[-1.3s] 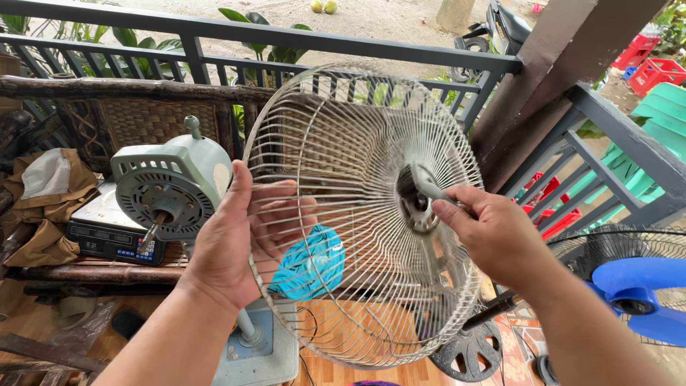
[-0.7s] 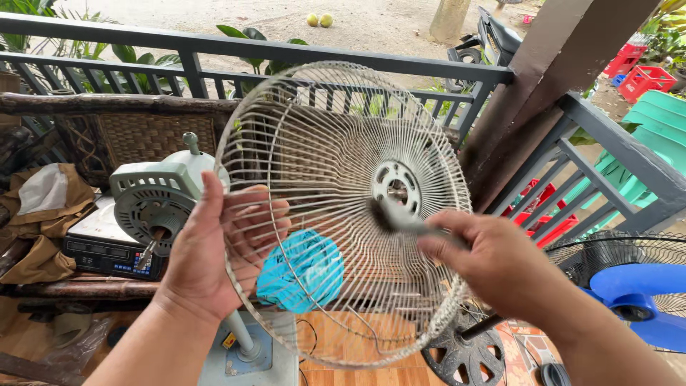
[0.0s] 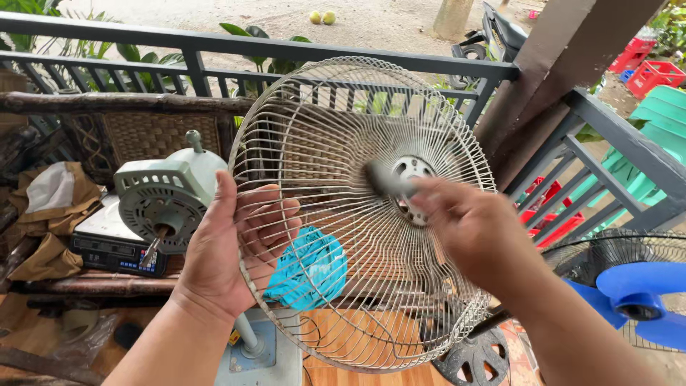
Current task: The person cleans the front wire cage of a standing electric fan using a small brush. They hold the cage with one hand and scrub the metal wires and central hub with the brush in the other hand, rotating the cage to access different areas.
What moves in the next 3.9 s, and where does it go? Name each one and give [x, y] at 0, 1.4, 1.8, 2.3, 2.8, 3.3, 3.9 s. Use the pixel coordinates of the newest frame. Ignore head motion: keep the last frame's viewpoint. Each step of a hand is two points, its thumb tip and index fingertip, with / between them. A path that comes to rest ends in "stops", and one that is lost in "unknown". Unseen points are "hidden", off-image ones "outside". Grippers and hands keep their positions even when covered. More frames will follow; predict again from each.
white wire fan cage: [362, 212] [374, 271] [366, 275] [383, 275] [357, 258] [354, 263] [359, 248]
small gray scrub brush: [394, 184] [425, 183] [398, 177] [387, 147] [404, 226] [419, 255] [422, 234]
left hand: [216, 176]/[271, 193] [328, 201]/[369, 239] [327, 200]/[368, 239] [338, 212]/[374, 256] [246, 205]/[299, 221] [239, 226]/[290, 241] [237, 207]/[290, 221]
right hand: [425, 201]/[414, 183] [424, 198]/[421, 189] [402, 198]/[406, 180] [408, 171]/[405, 148] [419, 247]/[424, 230] [439, 277]/[442, 262] [458, 262]/[456, 247]

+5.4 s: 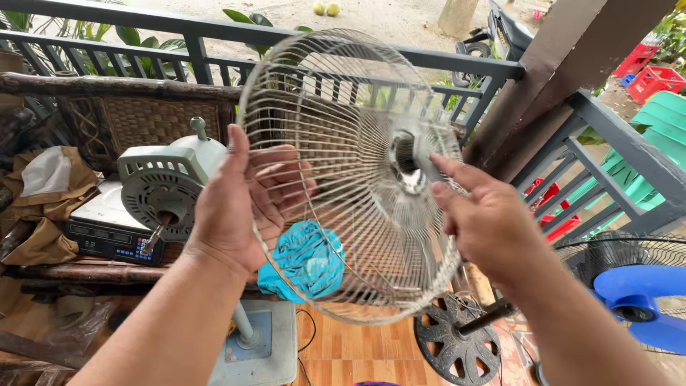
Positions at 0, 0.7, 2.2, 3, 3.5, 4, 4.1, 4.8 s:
white wire fan cage: [352, 177] [360, 183] [352, 181] [357, 178] [374, 202] [365, 218] [366, 217] [353, 224]
small gray scrub brush: [427, 164] [375, 183] [402, 182] [455, 127] [436, 134] [431, 142] [428, 143] [399, 198]
left hand: [228, 128]/[289, 153] [239, 134]/[297, 158] [245, 127]/[305, 147] [221, 120]/[280, 143] [270, 167]/[331, 181] [249, 165]/[323, 150] [246, 168]/[321, 153] [228, 171]/[292, 153]
right hand: [421, 193]/[417, 165] [382, 212]/[388, 169] [431, 205]/[425, 187] [445, 163]/[437, 169] [412, 177]/[416, 168] [417, 178]/[416, 179] [431, 170]/[424, 181] [406, 217]/[403, 239]

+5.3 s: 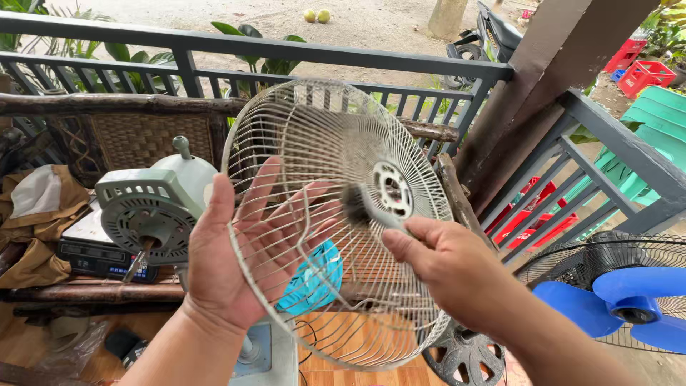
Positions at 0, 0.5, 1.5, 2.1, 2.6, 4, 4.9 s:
white wire fan cage: [338, 223] [330, 211] [319, 204] [360, 201] [358, 205] [344, 253] [342, 244]
small gray scrub brush: [377, 213] [398, 205] [392, 245] [422, 130] [419, 139] [391, 198] [413, 191]
left hand: [212, 178]/[279, 162] [199, 174]/[263, 155] [191, 151]/[258, 136] [196, 123]/[282, 121] [248, 188]/[319, 182] [279, 184]/[329, 199] [303, 186]/[341, 183]
right hand: [395, 226]/[399, 254] [408, 229]/[417, 263] [401, 255]/[426, 282] [398, 174]/[414, 175] [412, 157]/[408, 173] [396, 213]/[416, 234] [434, 213]/[430, 202]

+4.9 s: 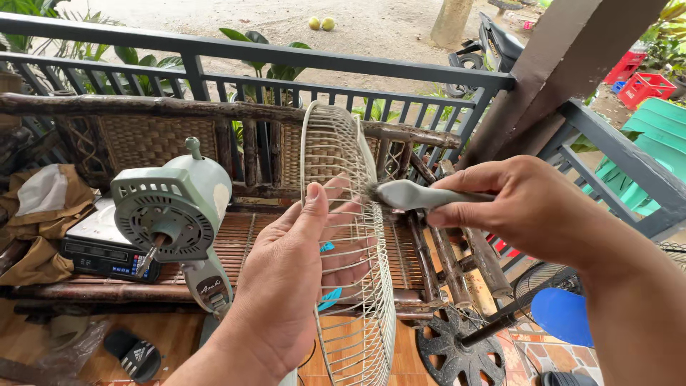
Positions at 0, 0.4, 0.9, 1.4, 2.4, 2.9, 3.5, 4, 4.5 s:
white wire fan cage: [348, 247] [351, 249] [350, 247] [344, 248] [361, 250] [367, 244] [345, 252] [369, 236] [371, 237]
small gray scrub brush: [418, 196] [424, 196] [407, 200] [413, 180] [415, 198] [417, 151] [408, 233] [443, 138] [427, 137]
left hand: [312, 189]/[348, 186] [313, 191]/[349, 188] [308, 193]/[346, 188] [303, 191]/[340, 191] [342, 211]/[372, 216] [353, 215]/[386, 221] [322, 211]/[356, 223] [329, 222]/[366, 241] [322, 217]/[365, 240]
right hand: [439, 218]/[435, 207] [442, 215]/[433, 203] [440, 221]/[434, 209] [424, 208]/[418, 199] [445, 223]/[432, 200] [453, 188]/[450, 158] [442, 256]/[423, 231] [479, 162]/[462, 166] [461, 149]/[452, 145]

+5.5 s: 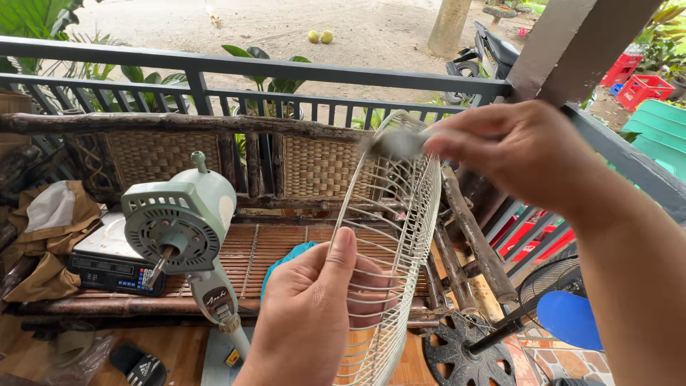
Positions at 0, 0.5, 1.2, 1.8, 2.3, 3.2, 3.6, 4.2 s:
small gray scrub brush: [402, 144] [434, 121] [461, 167] [473, 171] [463, 153] [459, 145] [460, 152] [444, 158]
left hand: [343, 229]/[374, 264] [332, 216]/[349, 261] [335, 225]/[352, 260] [331, 214]/[349, 270] [300, 205]/[318, 254] [284, 206]/[303, 254] [286, 211]/[301, 264] [289, 205]/[309, 253]
right hand: [455, 139]/[450, 137] [461, 137]/[461, 135] [493, 179]/[490, 186] [511, 201]/[501, 187] [488, 183]/[477, 162] [487, 178]/[477, 160] [499, 174]/[491, 142] [475, 176]/[466, 152]

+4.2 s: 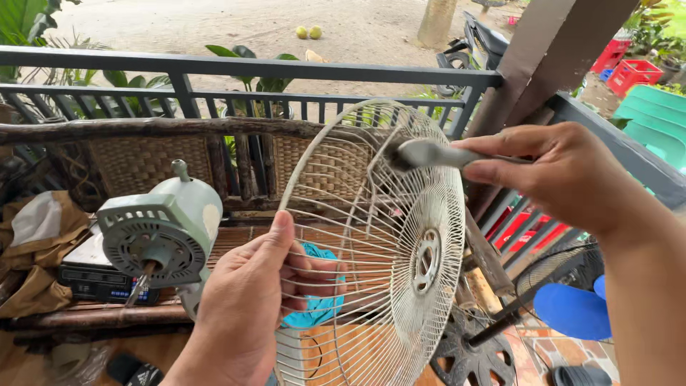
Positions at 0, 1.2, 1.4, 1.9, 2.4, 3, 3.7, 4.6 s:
white wire fan cage: [375, 249] [371, 246] [377, 248] [358, 258] [362, 253] [391, 252] [420, 261] [360, 281]
small gray scrub brush: [437, 155] [419, 164] [419, 171] [433, 141] [412, 133] [489, 160] [521, 94] [397, 191]
left hand: [279, 209]/[301, 259] [280, 207]/[302, 258] [288, 209]/[304, 259] [282, 209]/[303, 258] [280, 211]/[299, 257] [319, 228]/[333, 275] [310, 243]/[308, 304] [354, 203]/[343, 257]
right hand: [470, 173]/[459, 148] [472, 181]/[451, 157] [465, 171]/[447, 145] [463, 153]/[450, 125] [470, 159]/[459, 140] [531, 158]/[519, 156] [525, 123]/[518, 140] [427, 192]/[451, 193]

